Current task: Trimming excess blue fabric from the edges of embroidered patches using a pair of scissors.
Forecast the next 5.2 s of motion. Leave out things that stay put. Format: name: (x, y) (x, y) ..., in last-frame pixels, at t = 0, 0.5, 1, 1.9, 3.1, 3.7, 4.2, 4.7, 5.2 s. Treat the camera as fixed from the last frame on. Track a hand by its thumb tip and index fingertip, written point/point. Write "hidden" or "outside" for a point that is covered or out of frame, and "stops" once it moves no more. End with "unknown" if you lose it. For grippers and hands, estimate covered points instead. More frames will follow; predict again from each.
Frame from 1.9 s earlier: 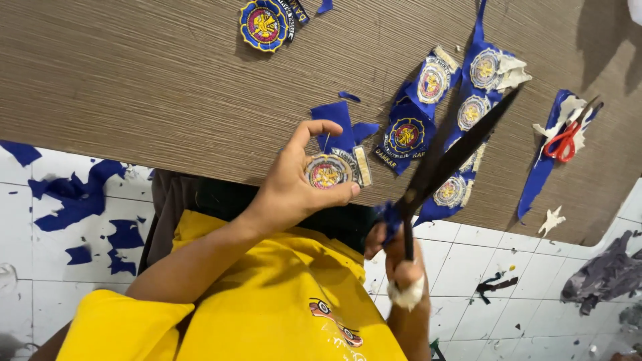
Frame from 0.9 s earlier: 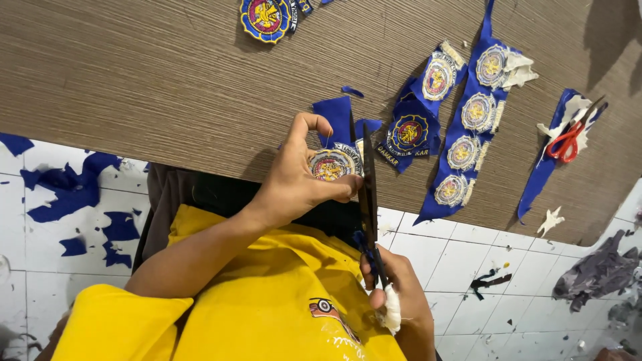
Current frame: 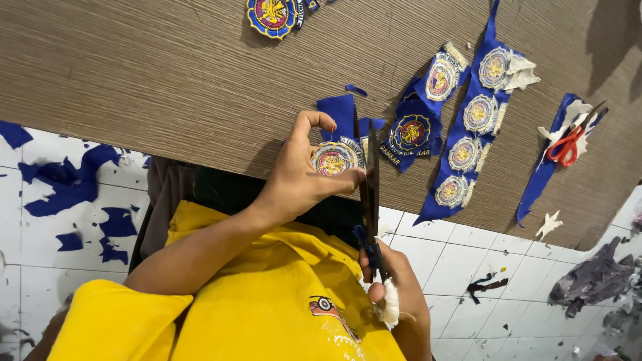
large black scissors: (370, 216) (370, 208) (369, 209) (373, 217) (370, 203) (365, 198) (403, 185) (413, 180) (405, 183)
left hand: (363, 178)/(332, 131) (361, 176)/(334, 131) (353, 183)/(332, 133) (348, 151)/(339, 138) (355, 170)/(349, 143) (352, 165)/(346, 137) (354, 166)/(349, 149) (360, 167)/(363, 154) (357, 168)/(367, 145)
right hand: (389, 294)/(362, 269) (391, 292)/(366, 268) (385, 290)/(369, 270) (402, 294)/(352, 268) (386, 280)/(362, 261) (368, 271)/(357, 257) (385, 270)/(364, 237) (374, 239)/(369, 247) (371, 254)/(367, 244)

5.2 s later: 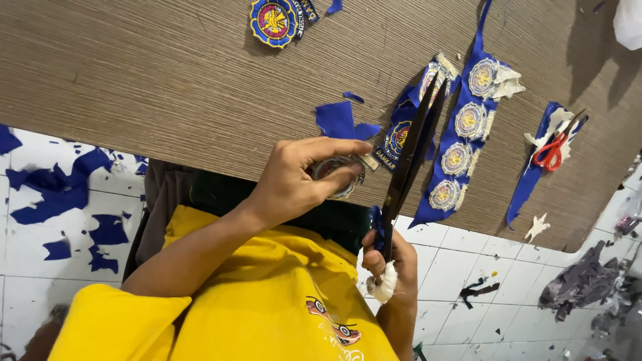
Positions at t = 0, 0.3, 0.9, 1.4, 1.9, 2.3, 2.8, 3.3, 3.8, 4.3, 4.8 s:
large black scissors: (401, 186) (398, 189) (385, 217) (377, 219) (367, 208) (368, 194) (377, 190) (379, 190) (380, 189) (382, 189) (435, 178)
embroidered DAMKAR patch: (341, 172) (343, 169) (358, 164) (344, 168) (361, 143) (360, 139) (365, 137) (369, 138) (373, 137) (374, 138) (377, 153)
left hand: (358, 171)/(367, 149) (355, 164)/(359, 153) (356, 156)/(361, 133) (342, 141)/(356, 120) (346, 150)/(345, 141) (344, 150)/(347, 144) (343, 145)/(342, 137) (349, 152)/(352, 146) (353, 152)/(354, 144) (354, 153)/(358, 145) (352, 160)/(352, 161)
right hand: (371, 255)/(365, 246) (371, 260)/(365, 249) (397, 302)/(364, 280) (377, 307)/(352, 283) (345, 286)/(348, 263) (346, 265)/(382, 260) (360, 252)/(403, 260) (358, 257)/(406, 264) (359, 257)/(405, 262) (363, 254)/(410, 263) (392, 232)/(394, 234)

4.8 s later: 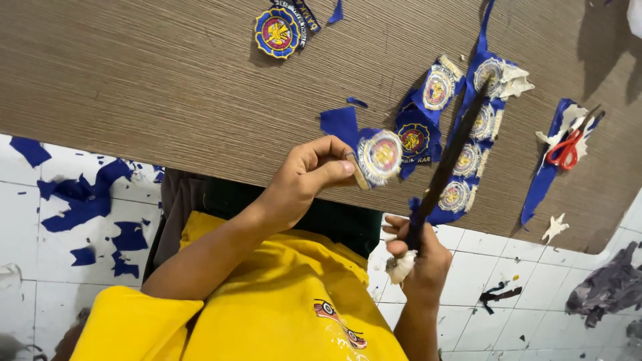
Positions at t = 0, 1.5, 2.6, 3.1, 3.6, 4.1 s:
large black scissors: (439, 180) (457, 159) (427, 207) (403, 230) (393, 238) (401, 235)
embroidered DAMKAR patch: (377, 157) (377, 221) (358, 164) (350, 149) (352, 152) (349, 147)
left hand: (352, 165)/(352, 166) (361, 205)/(381, 219) (359, 171)/(363, 159) (352, 154)/(353, 134) (353, 158)/(350, 139) (360, 170)/(352, 150)
right hand: (398, 235)/(400, 237) (384, 214)/(396, 218) (415, 291)/(382, 257) (375, 295)/(397, 282) (371, 295)/(391, 286) (409, 311)/(385, 287)

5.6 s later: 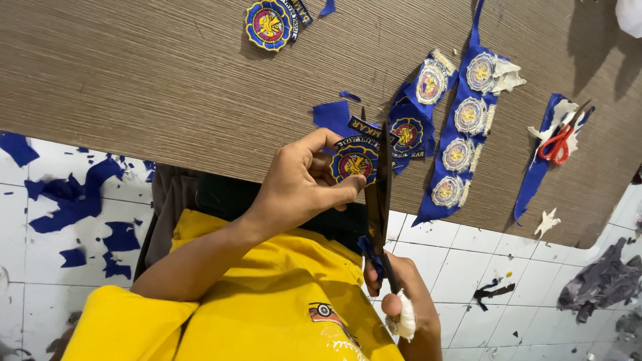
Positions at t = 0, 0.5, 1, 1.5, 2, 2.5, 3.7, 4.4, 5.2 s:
large black scissors: (379, 216) (376, 212) (379, 203) (382, 196) (379, 207) (378, 205) (373, 206) (397, 197) (477, 152)
embroidered DAMKAR patch: (356, 158) (355, 155) (356, 160) (357, 158) (350, 154) (349, 158) (336, 154) (337, 156) (348, 173)
left hand: (365, 184)/(350, 163) (364, 179)/(349, 159) (370, 179)/(359, 164) (367, 176)/(355, 160) (352, 174)/(353, 160) (350, 178)/(358, 163) (336, 169)/(335, 166) (334, 169)/(348, 146) (338, 184)/(354, 170)
right hand: (402, 303)/(371, 285) (392, 297)/(368, 278) (388, 292)/(357, 269) (376, 289)/(356, 264) (391, 295)/(365, 274) (389, 291)/(366, 270) (376, 287)/(370, 273) (391, 279)/(355, 236) (386, 196)/(395, 199)

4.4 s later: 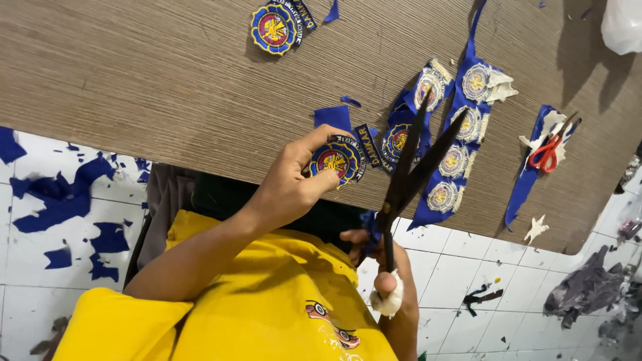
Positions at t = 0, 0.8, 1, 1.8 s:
large black scissors: (396, 201) (474, 158) (457, 163) (408, 217)
embroidered DAMKAR patch: (340, 159) (350, 176) stops
left hand: (337, 172)/(352, 149) (339, 187)/(356, 174) (345, 179)/(350, 167) (353, 174)/(365, 169)
right hand: (391, 281)/(354, 239) (385, 199)/(394, 202) (415, 246)/(394, 223) (394, 269)/(435, 275)

